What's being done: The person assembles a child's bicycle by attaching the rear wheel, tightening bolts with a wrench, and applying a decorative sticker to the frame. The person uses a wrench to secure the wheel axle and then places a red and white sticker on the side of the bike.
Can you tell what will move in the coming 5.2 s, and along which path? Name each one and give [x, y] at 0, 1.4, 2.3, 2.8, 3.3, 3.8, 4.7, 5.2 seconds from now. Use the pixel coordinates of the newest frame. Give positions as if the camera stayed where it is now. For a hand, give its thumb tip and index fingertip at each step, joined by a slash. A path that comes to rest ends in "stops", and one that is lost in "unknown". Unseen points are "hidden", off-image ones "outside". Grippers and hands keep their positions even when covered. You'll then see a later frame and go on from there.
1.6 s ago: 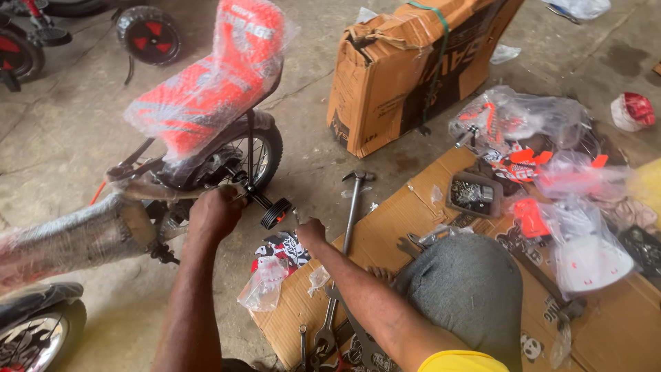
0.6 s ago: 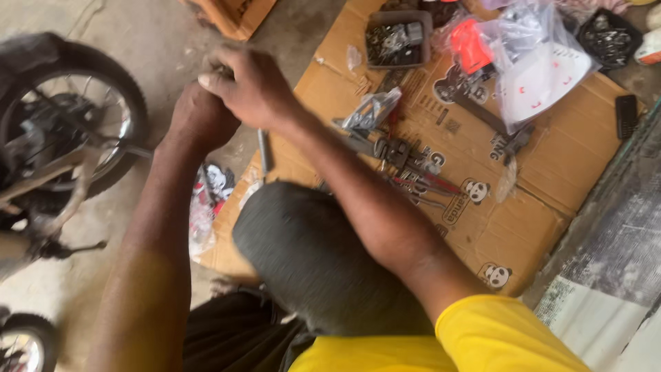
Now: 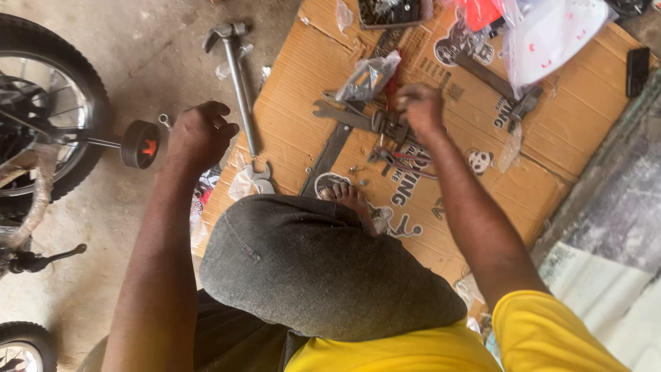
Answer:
child's bicycle with red plastic-wrapped seat: [21, 191] [21, 191] [33, 194] [43, 216] [25, 217] [36, 221] [37, 215] [42, 230]
small silver open-ended wrench: hidden hidden [104, 82] [94, 96] [83, 81] [100, 94] [131, 107] [178, 91]
left hand: [234, 128]/[225, 111] [204, 109]/[191, 100] [16, 163]/[29, 152] [36, 158]/[46, 155] [17, 157]/[30, 152] [40, 162]/[54, 159] [44, 159]/[61, 160] [23, 129]/[25, 130]
right hand: [401, 97]/[398, 90] [405, 113]/[420, 100] [97, 71]/[88, 62] [83, 73]/[79, 68] [73, 64]/[67, 62] [101, 86]/[84, 81] [126, 75]/[124, 85] [95, 58]/[95, 64]

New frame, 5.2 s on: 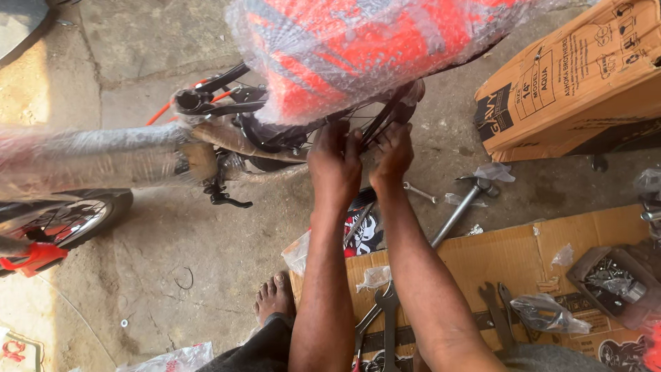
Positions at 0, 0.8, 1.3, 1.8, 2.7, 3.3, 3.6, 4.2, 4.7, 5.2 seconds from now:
child's bicycle with red plastic-wrapped seat: [212, 139] [198, 151] [194, 144] [178, 152] [154, 125] [152, 99] [152, 105] [156, 122] stops
left hand: [356, 131]/[348, 127] [360, 127]/[362, 120] [355, 119]/[358, 116] [345, 124]/[347, 116] [320, 95]/[328, 98] [313, 74]/[322, 84] [314, 77]/[324, 89] [321, 91]/[331, 102] [322, 87]/[331, 96] [320, 91]/[329, 102]
right hand: [408, 121]/[392, 116] [353, 112]/[367, 100] [372, 102]/[347, 94] [368, 100]/[356, 97] [358, 125]/[343, 128] [432, 101]/[402, 103] [385, 106]/[378, 106] [404, 80]/[378, 77] [394, 119]/[380, 123] [410, 78]/[388, 68]

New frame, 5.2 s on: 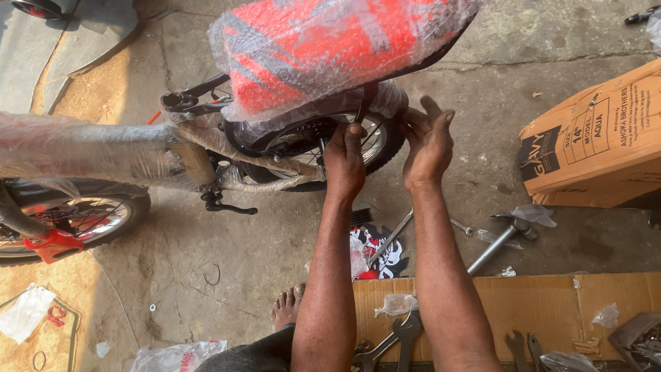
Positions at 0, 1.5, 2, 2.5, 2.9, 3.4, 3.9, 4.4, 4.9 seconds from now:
child's bicycle with red plastic-wrapped seat: [201, 143] [204, 165] [204, 162] [189, 166] [185, 152] [196, 151] [193, 150] [199, 144] [197, 143]
left hand: [356, 124]/[364, 134] [357, 151]/[361, 155] [357, 153]/[357, 149] [260, 172]/[268, 164] [264, 150]/[273, 151] [259, 153]/[277, 152] [261, 152]/[278, 151] [265, 146]/[282, 148] [265, 145]/[282, 146]
right hand: [448, 118]/[426, 105] [403, 128]/[398, 116] [407, 121]/[407, 107] [366, 111]/[383, 114] [365, 81]/[380, 86] [362, 150]/[353, 146] [398, 143]/[402, 134] [371, 150]/[363, 144] [392, 141]/[397, 131]

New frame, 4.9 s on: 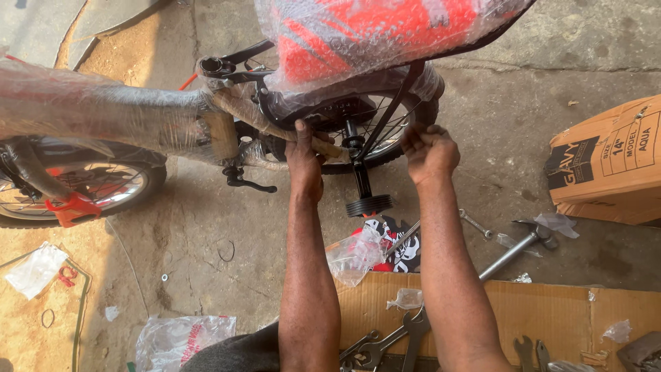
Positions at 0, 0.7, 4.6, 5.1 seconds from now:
child's bicycle with red plastic-wrapped seat: [229, 114] [227, 115] [241, 133] [259, 135]
left hand: [299, 123]/[313, 127] [298, 126]/[311, 132] [275, 137]/[290, 131] [300, 164]/[333, 147]
right hand: [425, 134]/[431, 124] [432, 127]/[436, 118] [358, 94]/[385, 52] unknown

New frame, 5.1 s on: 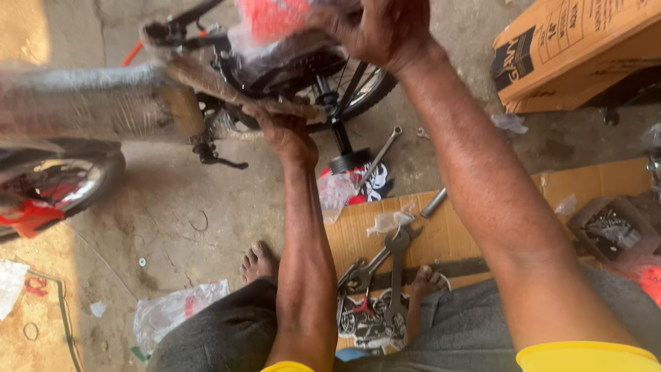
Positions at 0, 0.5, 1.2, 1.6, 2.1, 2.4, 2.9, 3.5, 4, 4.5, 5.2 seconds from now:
child's bicycle with red plastic-wrapped seat: [191, 88] [289, 70] [299, 61] [306, 58] [303, 61] [300, 61] [300, 61] [285, 59] [278, 61] [274, 63] [292, 60]
small silver open-ended wrench: [423, 133] [423, 133] [425, 160] [454, 144] [403, 106] [396, 99] [407, 84] [386, 85] [372, 79] [374, 80] [395, 118]
left hand: [244, 111]/[277, 88] [342, 86]/[360, 78] [384, 80]/[382, 81] [358, 82]/[373, 78] [360, 79]/[373, 80] [357, 77]/[376, 86] [361, 78]/[378, 77] [361, 74]/[374, 72] [345, 76]/[360, 70] [339, 69]/[353, 62] [351, 58]/[387, 52]

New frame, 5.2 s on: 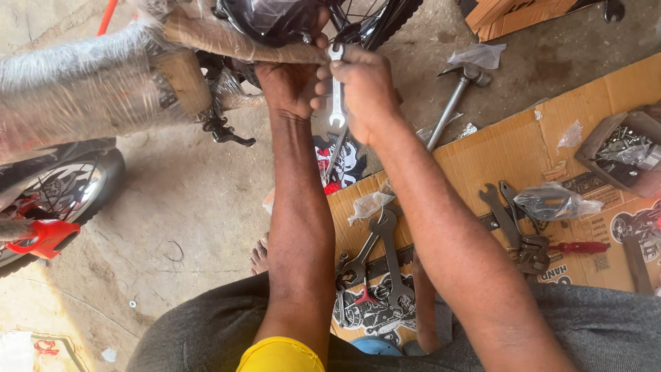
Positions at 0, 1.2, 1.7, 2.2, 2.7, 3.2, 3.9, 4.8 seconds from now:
child's bicycle with red plastic-wrapped seat: [186, 52] [207, 48] [212, 49] [206, 48] [183, 52] [152, 32] [131, 20] [151, 44]
small silver open-ended wrench: [337, 86] [336, 45] [336, 45] [379, 32] [367, 56] [380, 35] [417, 28] outside
left hand: [259, 28]/[301, 6] [284, 33]/[308, 20] [291, 32]/[312, 19] [290, 48]/[300, 30] [303, 41]/[298, 44] [274, 16]/[279, 29] [264, 1]/[267, 16] [276, 35]/[285, 37]
right hand: [334, 60]/[324, 49] [344, 45]/[341, 45] [324, 45]/[330, 47] [370, 40]/[372, 32] [365, 64]/[364, 63] [383, 10]/[365, 12] [425, 7]/[406, 6] outside

